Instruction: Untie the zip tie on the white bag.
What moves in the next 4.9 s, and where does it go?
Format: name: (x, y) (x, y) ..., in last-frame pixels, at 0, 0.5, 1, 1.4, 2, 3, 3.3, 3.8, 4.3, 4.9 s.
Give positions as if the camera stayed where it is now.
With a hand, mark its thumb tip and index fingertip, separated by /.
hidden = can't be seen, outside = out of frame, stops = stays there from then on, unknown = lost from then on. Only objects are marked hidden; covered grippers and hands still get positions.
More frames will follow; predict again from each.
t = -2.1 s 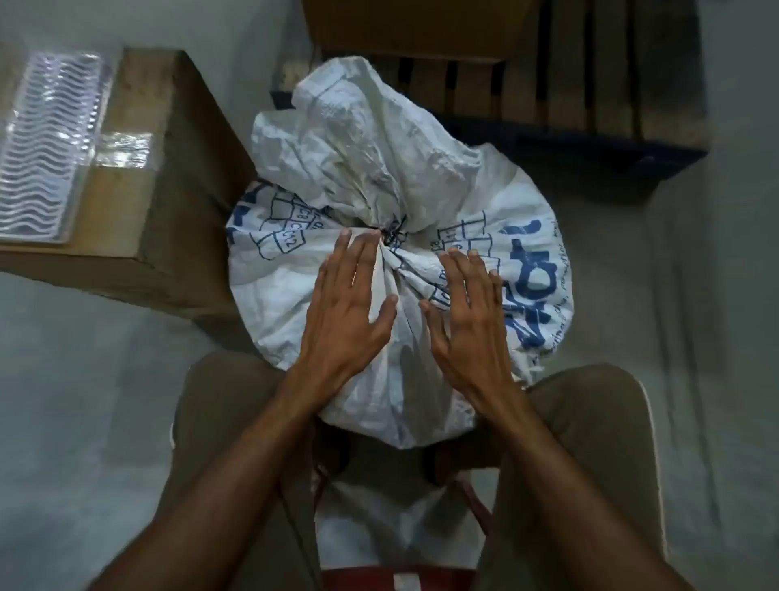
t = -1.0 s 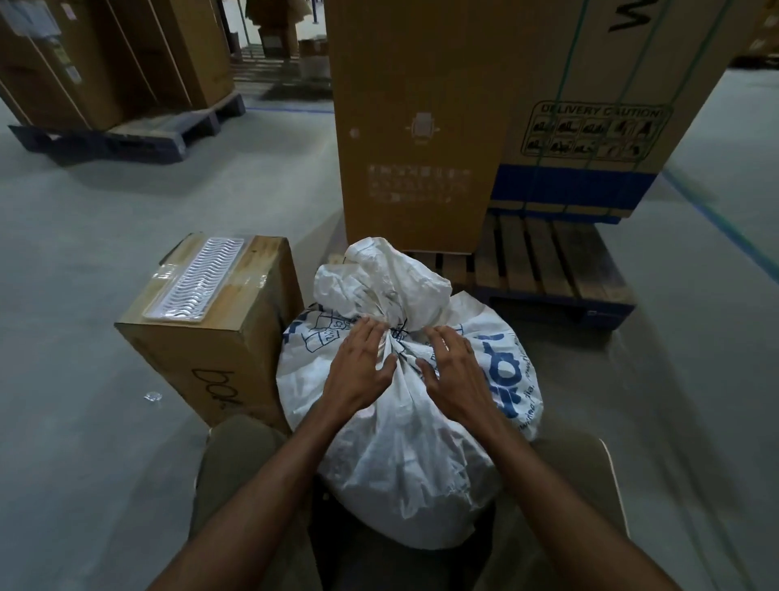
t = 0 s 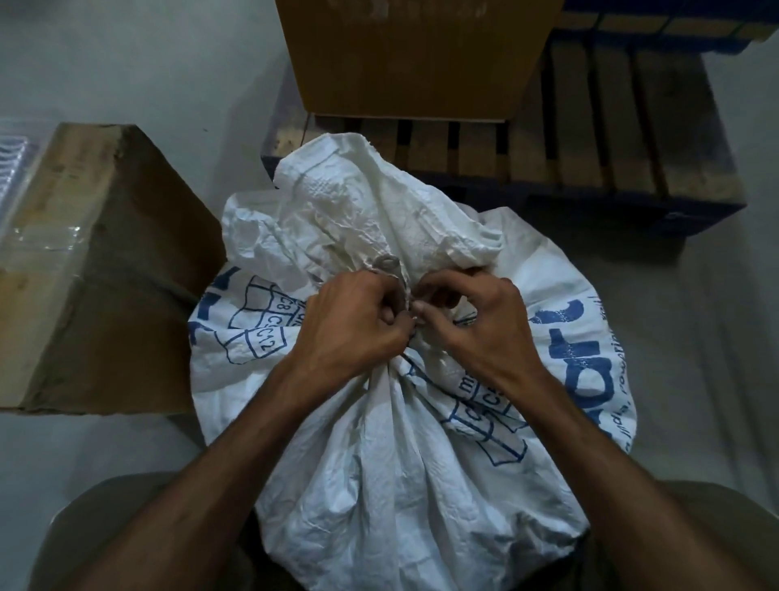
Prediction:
black zip tie: (408, 305) (401, 306) (394, 316) (398, 325) (408, 326) (380, 355) (372, 341) (386, 325) (386, 312) (389, 309)
left hand: (408, 311)/(398, 317) (395, 310)/(395, 312) (392, 326)/(387, 317) (385, 321)/(395, 316) (402, 323)/(402, 310) (347, 339)/(376, 344) (329, 316)/(369, 328) (375, 322)/(389, 321) (369, 314)/(369, 317) (377, 312)/(366, 317)
right hand: (418, 303)/(419, 290) (422, 306)/(413, 295) (416, 316)/(401, 304) (433, 321)/(408, 294) (432, 311)/(427, 312) (394, 341)/(393, 332) (407, 333)/(401, 335) (410, 323)/(403, 317) (403, 315)/(402, 310) (403, 313)/(402, 305)

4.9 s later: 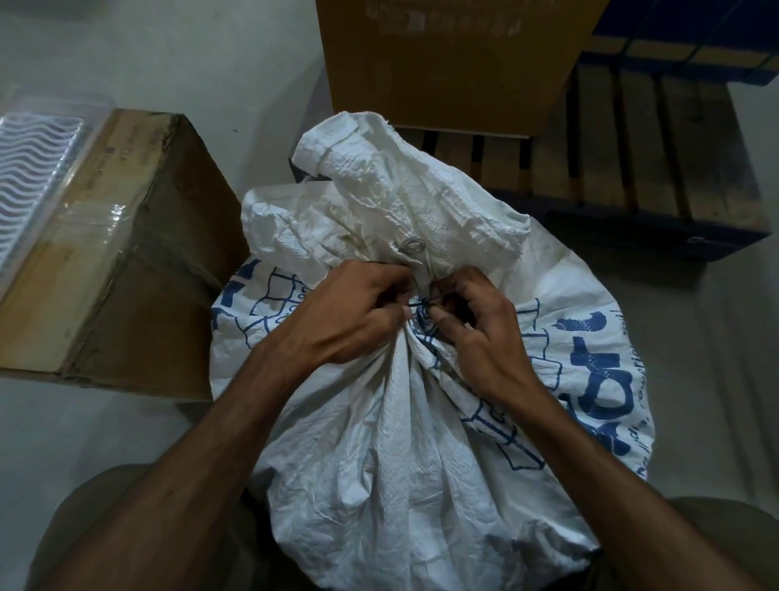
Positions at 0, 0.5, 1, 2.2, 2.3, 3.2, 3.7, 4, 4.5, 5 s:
white woven bag with blue print: (426, 359) (422, 352) (425, 361) (460, 314) (460, 314) (460, 314) (460, 314) (460, 314) (419, 360) (420, 376)
black zip tie: (422, 301) (426, 303) (447, 338) outside outside outside outside stops
left hand: (406, 307)/(394, 310) (418, 309)/(403, 316) (362, 355)/(369, 302) outside outside outside (127, 411)/(127, 373) (329, 487)/(319, 436) (408, 358)/(385, 310) (414, 393)/(366, 333)
right hand: (430, 310)/(430, 302) (439, 310)/(437, 298) (478, 343)/(481, 340) outside outside (11, 173)/(29, 160) (208, 355)/(215, 339) (444, 436)/(451, 420) (452, 387)/(447, 356) (454, 424)/(452, 382)

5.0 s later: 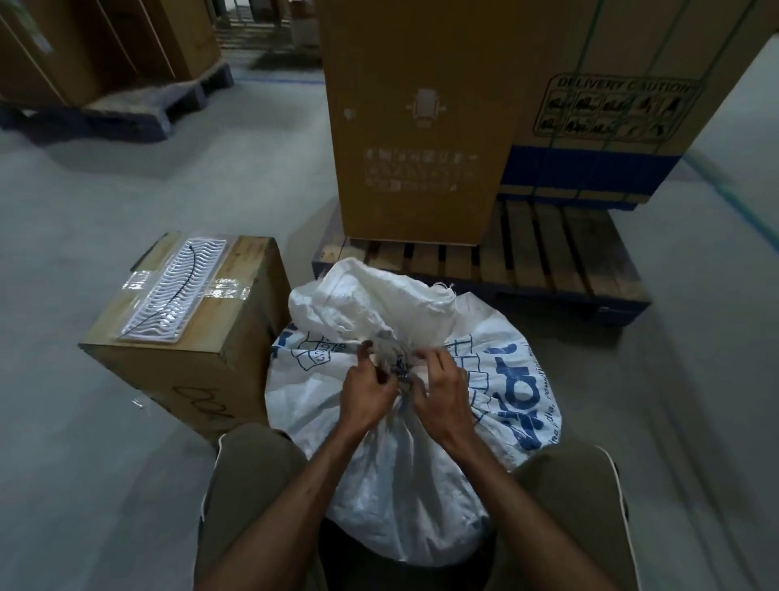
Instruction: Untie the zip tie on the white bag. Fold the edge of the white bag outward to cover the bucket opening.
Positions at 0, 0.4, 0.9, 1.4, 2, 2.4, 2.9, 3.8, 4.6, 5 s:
left hand: (396, 371)/(370, 343) (393, 413)/(394, 392) (383, 443)/(389, 422) (365, 417)/(375, 388) (392, 474)/(396, 430) (367, 534)/(404, 487) (366, 423)/(363, 386) (369, 340)/(357, 299) (386, 297)/(386, 270) (398, 331)/(387, 294)
right hand: (416, 376)/(413, 353) (412, 372)/(392, 348) (464, 422)/(452, 430) (438, 421)/(438, 382) (459, 423)/(445, 419) (424, 442)/(406, 407) (416, 439)/(415, 413) (477, 360)/(507, 340) (454, 308)/(462, 291) (452, 345)/(457, 301)

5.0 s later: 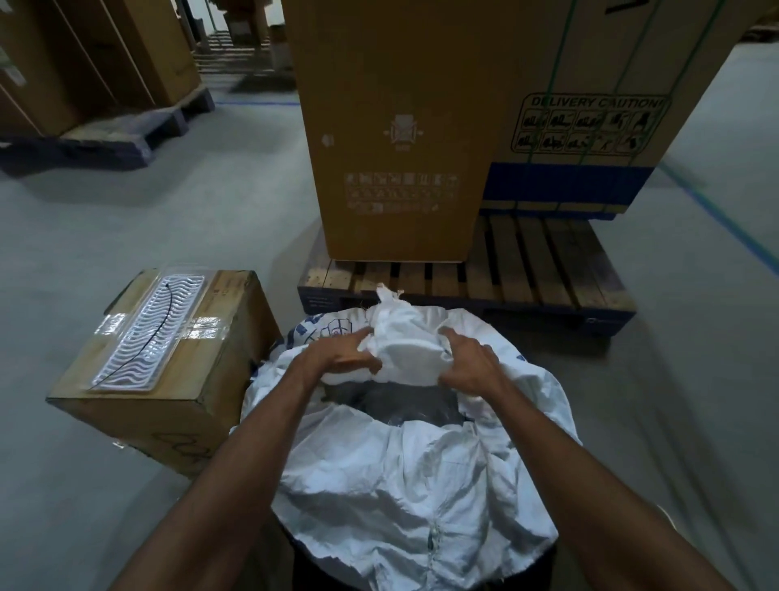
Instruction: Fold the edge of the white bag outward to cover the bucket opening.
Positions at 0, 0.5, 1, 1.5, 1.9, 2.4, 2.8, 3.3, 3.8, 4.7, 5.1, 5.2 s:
white woven bag with blue print: (411, 439) (412, 479) (409, 519) (420, 544) (414, 519) (405, 512) (406, 508) (408, 514) (411, 510) (409, 495) (417, 546) (415, 555)
left hand: (383, 366)/(372, 325) (359, 392)/(353, 339) (374, 399)/(368, 380) (342, 413)/(345, 385) (352, 368)/(359, 351) (330, 366)/(337, 382) (333, 344)/(342, 359) (374, 376)/(366, 336) (370, 356)/(376, 369) (285, 370)/(283, 369) (244, 477)/(241, 425) (240, 430)/(219, 410)
right hand: (439, 375)/(443, 329) (415, 419)/(432, 388) (439, 422)/(438, 397) (506, 415)/(498, 424) (430, 390)/(442, 370) (448, 349)/(449, 376) (410, 363)/(403, 356) (395, 356)/(397, 382) (399, 378)/(409, 361) (496, 430)/(515, 396) (575, 411)/(594, 392) (582, 407)/(609, 406)

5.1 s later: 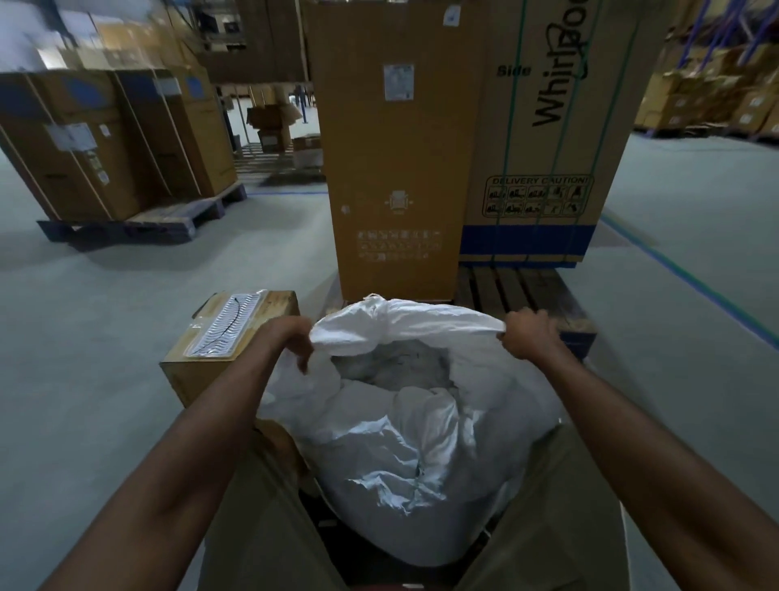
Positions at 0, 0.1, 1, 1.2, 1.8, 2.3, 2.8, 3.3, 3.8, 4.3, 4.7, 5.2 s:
white woven bag with blue print: (410, 420) (409, 425) (407, 422) (407, 410) (399, 411) (408, 418) (429, 409) (439, 403) (424, 374) (425, 357) (423, 359) (429, 364)
left hand: (306, 373)/(302, 351) (304, 346)/(290, 340) (336, 339)/(307, 324) (315, 317)/(314, 304) (335, 324)/(304, 311) (286, 334)/(275, 292) (388, 311)/(371, 314) (371, 332)/(370, 334) (384, 290)/(381, 288) (366, 261)/(379, 263) (403, 267)/(385, 249) (397, 307)/(394, 299)
right hand: (501, 333)/(513, 326) (501, 326)/(521, 331) (480, 356)/(493, 320) (499, 325)/(505, 301) (478, 324)/(494, 268) (521, 324)/(530, 266) (413, 337)/(424, 305) (413, 320)/(424, 312) (401, 301)/(410, 295) (412, 261)/(417, 274) (415, 266)/(414, 283) (402, 287)/(410, 272)

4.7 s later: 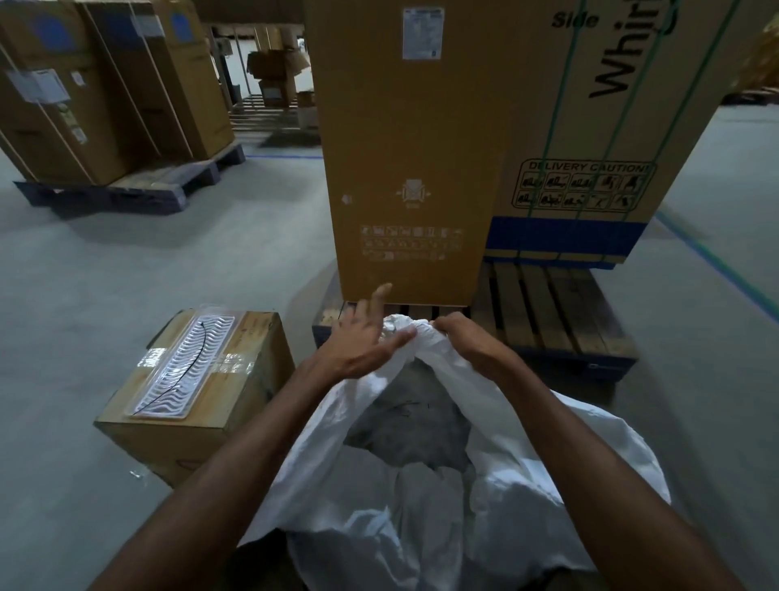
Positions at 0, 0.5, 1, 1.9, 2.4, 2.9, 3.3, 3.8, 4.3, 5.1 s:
white woven bag with blue print: (438, 469) (446, 471) (440, 479) (418, 475) (415, 471) (417, 470) (420, 471) (421, 468) (426, 464) (441, 464)
left hand: (416, 329)/(392, 292) (405, 373)/(401, 358) (418, 350)/(417, 355) (416, 328)/(406, 343) (428, 322)/(422, 344) (444, 313)/(432, 331) (443, 314)/(443, 332) (455, 315)/(449, 337) (461, 313)/(461, 328) (492, 331)/(491, 334)
right hand: (433, 322)/(429, 344) (414, 355)/(425, 326) (422, 328)/(430, 350) (442, 331)/(450, 340) (446, 336)/(453, 346) (460, 328)/(466, 345) (453, 334)/(470, 349) (469, 330)/(475, 357) (475, 329)/(481, 348) (503, 313)/(483, 339)

